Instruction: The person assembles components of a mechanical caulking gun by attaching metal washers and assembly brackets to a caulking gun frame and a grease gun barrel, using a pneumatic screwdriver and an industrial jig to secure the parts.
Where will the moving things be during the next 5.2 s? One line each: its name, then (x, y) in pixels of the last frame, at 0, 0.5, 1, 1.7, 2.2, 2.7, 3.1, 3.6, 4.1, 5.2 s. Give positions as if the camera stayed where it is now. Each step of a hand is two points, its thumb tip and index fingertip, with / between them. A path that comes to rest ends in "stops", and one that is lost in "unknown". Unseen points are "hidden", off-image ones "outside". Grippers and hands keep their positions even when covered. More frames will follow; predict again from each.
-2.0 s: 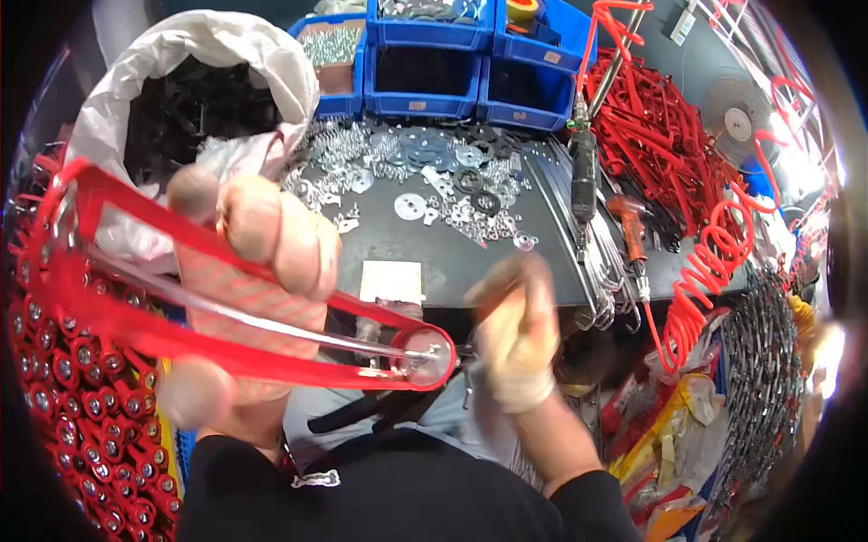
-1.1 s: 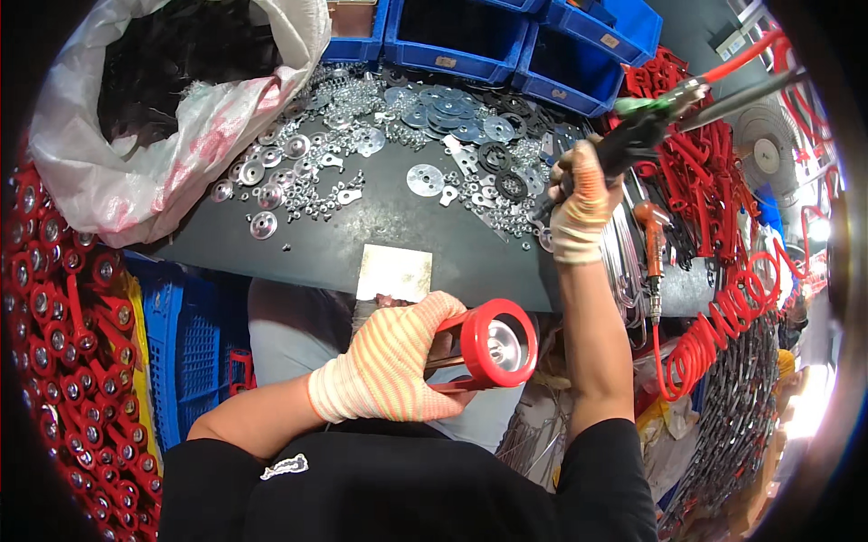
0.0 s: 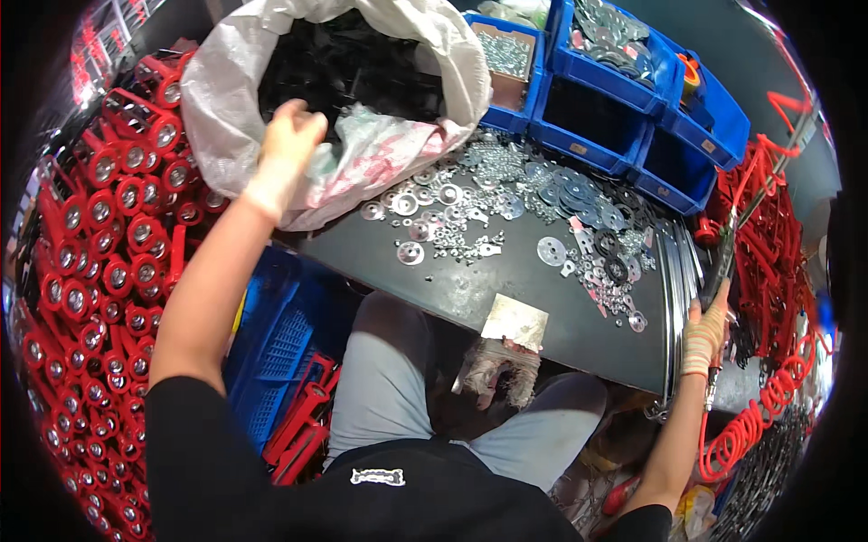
black pneumatic screwdriver: (717, 271) (704, 247) stops
black caulking gun handle: hidden (261, 91) (371, 209) (493, 224) (486, 238) (489, 225) (503, 236) (507, 244) (507, 238) (518, 410)
left hand: (318, 130)/(298, 123) (290, 96)/(266, 85) (365, 192)/(395, 184) (518, 241)/(519, 223) (501, 262)/(498, 248) (505, 239)/(504, 232) (522, 247)/(529, 251) (532, 278)/(532, 239) (542, 293)/(544, 242) (540, 402)/(576, 375)
right hand: (700, 306)/(729, 276) (630, 254)/(632, 231) (578, 214)/(577, 203) (577, 236)/(576, 223) (531, 258)/(526, 274) (583, 216)/(570, 222) (552, 258)/(541, 224) (663, 285)/(670, 277) (619, 349)/(608, 304) (591, 398)/(580, 363)

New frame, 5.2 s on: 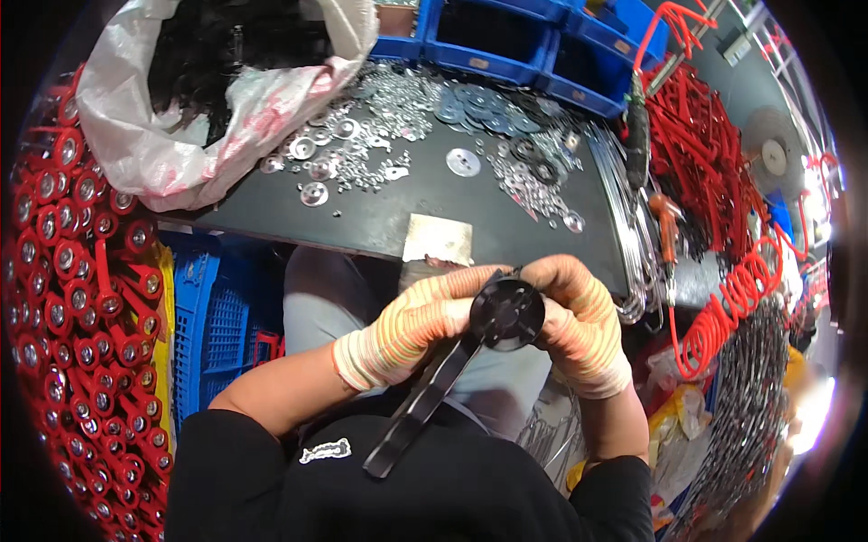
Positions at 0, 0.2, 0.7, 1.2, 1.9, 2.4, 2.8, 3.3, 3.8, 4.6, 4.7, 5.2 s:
black caulking gun handle: (475, 339) (492, 353) (410, 368) (446, 331) (431, 350) (431, 389) (407, 358) (418, 364) (445, 392) (440, 374) (438, 375) (431, 366)
red caulking gun barrel frame: hidden hidden hidden hidden hidden hidden hidden hidden (600, 241) (584, 229) (583, 232) (597, 290)
flat silver disc with holes: (462, 163) (462, 163) (462, 163) (462, 163) (462, 163) (462, 163) (462, 163) (462, 163) (462, 163) (486, 289) (443, 298) (442, 302)
black ring washer: (545, 172) (545, 172) (545, 172) (545, 172) (539, 162) (525, 188) (456, 300) (440, 301) hidden hidden hidden hidden
left hand: (486, 313)/(523, 282) (522, 340)/(543, 298) (416, 354)/(423, 381) (379, 175)/(390, 160) (396, 113)/(402, 97) (456, 328)/(474, 302) (440, 325)/(450, 292) (452, 341)/(434, 261) (480, 353)/(471, 269) (464, 319)/(460, 253) (465, 319)/(462, 253) (354, 226)/(345, 198)
right hand: (545, 301)/(525, 267) (524, 329)/(522, 260) (436, 381)/(429, 357) (413, 443)/(407, 419) (539, 186)/(551, 174) (542, 194)/(532, 194) (546, 230)/(550, 219) (693, 221)/(700, 229) (481, 348)/(479, 335) (501, 265)/(478, 259) (462, 283)/(456, 254) (660, 227)/(678, 220)

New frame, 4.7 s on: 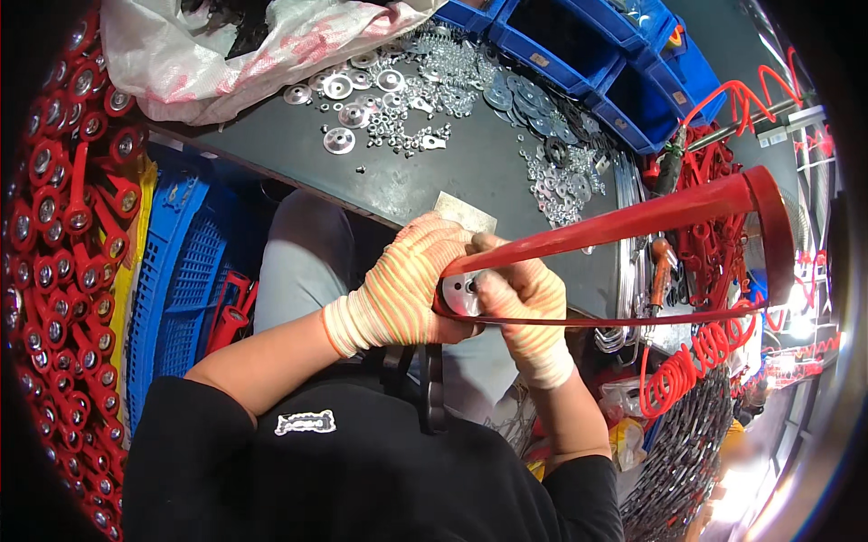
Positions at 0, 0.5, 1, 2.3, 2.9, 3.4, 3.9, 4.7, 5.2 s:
orange pneumatic driver: (660, 268) (663, 262) (708, 270) (621, 356) (602, 326) (613, 304) (616, 325) (594, 288) (594, 293)
red caulking gun barrel frame: (617, 264) (616, 323) (616, 323) (616, 323) (628, 300) (634, 332) (634, 297) (627, 271) (627, 271)
left hand: (468, 313)/(488, 247) (375, 186)/(373, 153) (455, 142)/(468, 154) (471, 285)/(483, 212) (459, 329)/(465, 299) (459, 336)/(469, 302) (456, 335)/(469, 298) (404, 153)/(401, 148) (390, 149)/(403, 145)
right hand: (482, 278)/(477, 245) (654, 267)/(671, 266) (690, 287)/(673, 287) (601, 359)/(578, 322) (570, 371)/(574, 332) (703, 410)/(696, 381) (738, 350)/(726, 328) (544, 337)/(536, 299) (541, 335)/(522, 303)

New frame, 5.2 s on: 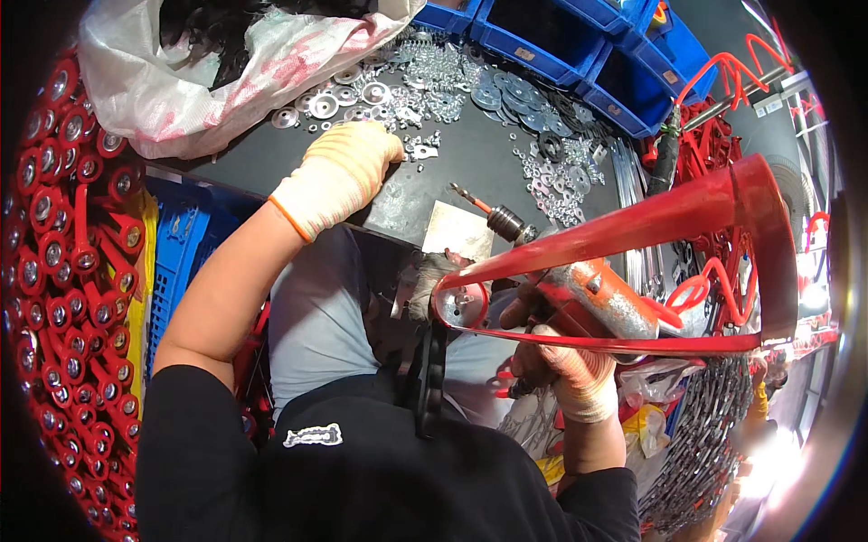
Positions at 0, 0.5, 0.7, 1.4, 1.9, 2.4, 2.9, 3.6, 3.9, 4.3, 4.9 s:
orange pneumatic driver: (593, 294) (593, 294) (593, 297) (581, 328) (663, 382) (670, 278) (694, 255) stops
black caulking gun handle: (429, 373) (429, 373) (429, 373) (429, 373) (421, 377) (313, 391) (405, 363) (481, 304) (470, 312) (479, 332) (497, 347)
red caulking gun barrel frame: (624, 271) (624, 271) (624, 271) (624, 271) (606, 327) (326, 173) (325, 114) (472, 116) (455, 128) (426, 153) (427, 133)
flat silver disc with holes: (461, 304) (461, 304) (461, 304) (461, 304) (468, 318) (417, 323) (448, 295) (462, 283) (467, 280) (472, 276) (494, 287)
steel plunger rod: hidden hidden hidden hidden hidden hidden (414, 225) (521, 336) (508, 332) (421, 168) (443, 169)
metal release plate: hidden hidden hidden hidden hidden hidden (478, 368) (497, 344) (491, 343) (490, 361) (512, 365)
silver plunger disc: hidden hidden hidden hidden hidden hidden hidden hidden (392, 125) (359, 52) outside
left hand: (382, 164)/(395, 159) (423, 163)/(447, 170) (431, 171)/(453, 187) (480, 319)/(467, 216) (488, 342)/(491, 269) (405, 366)/(462, 273) (342, 205)/(363, 154) (397, 187)/(394, 171) (390, 147)/(407, 110) (371, 51)/(374, 42) (369, 18)/outside
right hand: (543, 340)/(525, 307) (556, 324)/(531, 296) (563, 318)/(536, 294) (575, 382)/(569, 336) (787, 393)/(783, 383) (679, 293)/(682, 267) (492, 377)/(474, 361) (525, 350)/(520, 338) (524, 353)/(512, 342) (502, 376)/(502, 358) (550, 367)/(535, 372)

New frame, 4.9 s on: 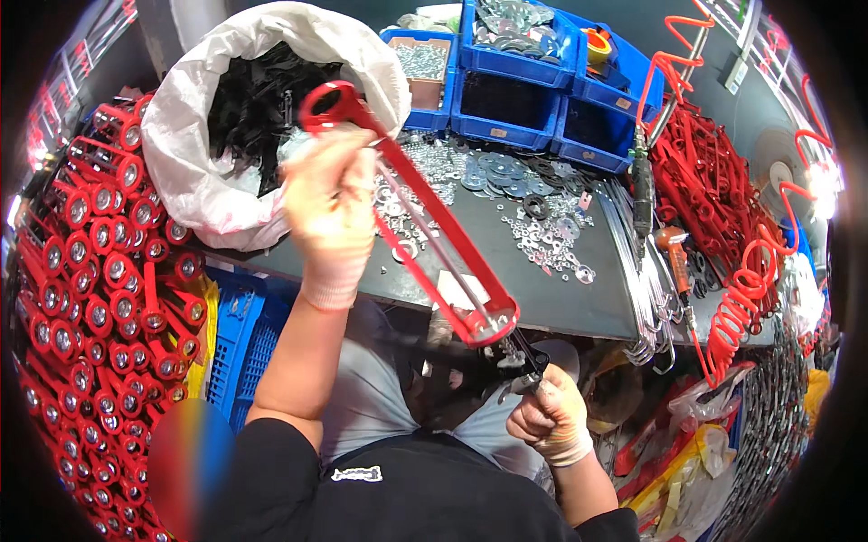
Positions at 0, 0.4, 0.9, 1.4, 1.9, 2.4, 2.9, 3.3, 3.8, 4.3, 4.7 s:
black pneumatic screwdriver: (642, 192) (642, 192) (638, 189) (621, 195) (667, 234) (658, 209) (636, 189) stops
red caulking gun barrel frame: (411, 217) (397, 214) (509, 347) (518, 357) (526, 356) (293, 412) (293, 412) hidden hidden hidden hidden
flat silver disc with holes: (488, 325) (505, 340) hidden hidden hidden hidden hidden hidden hidden hidden hidden
steel plunger rod: (431, 241) (394, 228) (490, 353) (497, 356) hidden hidden hidden hidden hidden hidden hidden
silver plunger disc: (327, 129) (274, 67) (541, 329) (551, 346) (562, 342) hidden hidden hidden hidden hidden hidden
black caulking gun handle: hidden hidden hidden hidden hidden hidden (206, 144) (365, 204) (433, 199) (464, 191) (470, 188)
left hand: (349, 152)/(337, 130) (342, 209)/(376, 116) (511, 384)/(511, 330) (507, 385)/(508, 335) (510, 392)/(520, 346) (264, 180)/(258, 168) (224, 137)/(209, 114) (362, 224)/(364, 195) (445, 210)/(445, 201) (480, 205)/(478, 189) (477, 209)/(475, 194)
right hand: (548, 383)/(539, 392) (589, 334)/(537, 298) (622, 210)/(637, 195) (617, 209)/(604, 193) (688, 236)/(638, 192) (651, 255)/(677, 225) (555, 207)/(557, 202) (585, 198)/(576, 188) (545, 185)/(545, 182) (507, 197)/(491, 206) (511, 204)/(497, 207)

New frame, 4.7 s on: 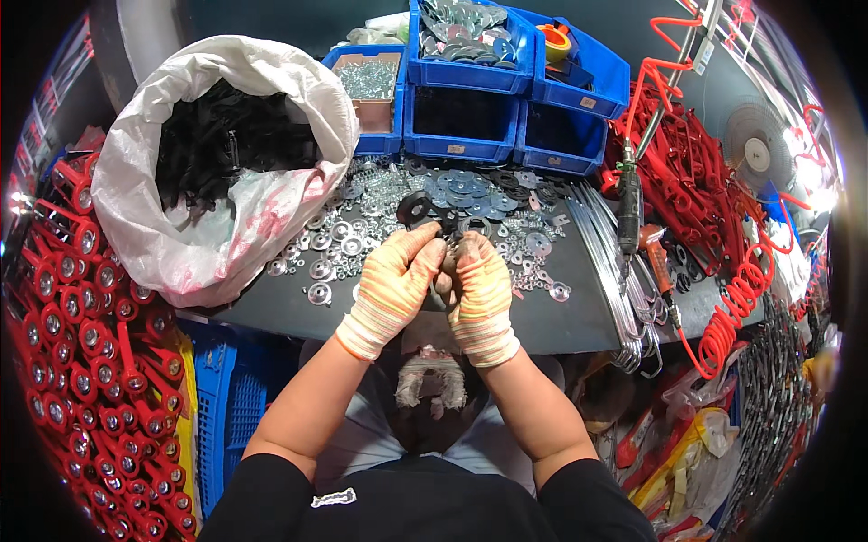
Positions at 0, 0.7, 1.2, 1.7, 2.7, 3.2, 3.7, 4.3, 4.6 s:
black caulking gun handle: (427, 224) (407, 222) (410, 227) (416, 249) (411, 263) (360, 346) (384, 429) (477, 459) (448, 475)
metal release plate: hidden hidden (431, 261) (435, 261) (423, 279) hidden hidden hidden hidden
steel plunger rod: hidden hidden hidden hidden (497, 318) (457, 350) hidden hidden hidden
left hand: (436, 247)/(434, 228) (416, 241)/(418, 232) (414, 239)/(427, 241) (440, 284)/(425, 247) (426, 307)/(415, 255) (374, 343)/(419, 336) (382, 404)/(452, 376) (491, 441)/(511, 398) (473, 464)/(491, 440)
right hand: (472, 239)/(458, 242) (532, 207)/(537, 198) (433, 262)/(441, 220) (467, 254)/(469, 219) (531, 359)/(519, 330) (485, 322)/(478, 311) (498, 274)/(504, 259) (501, 429)/(508, 424) (476, 456)/(493, 390)

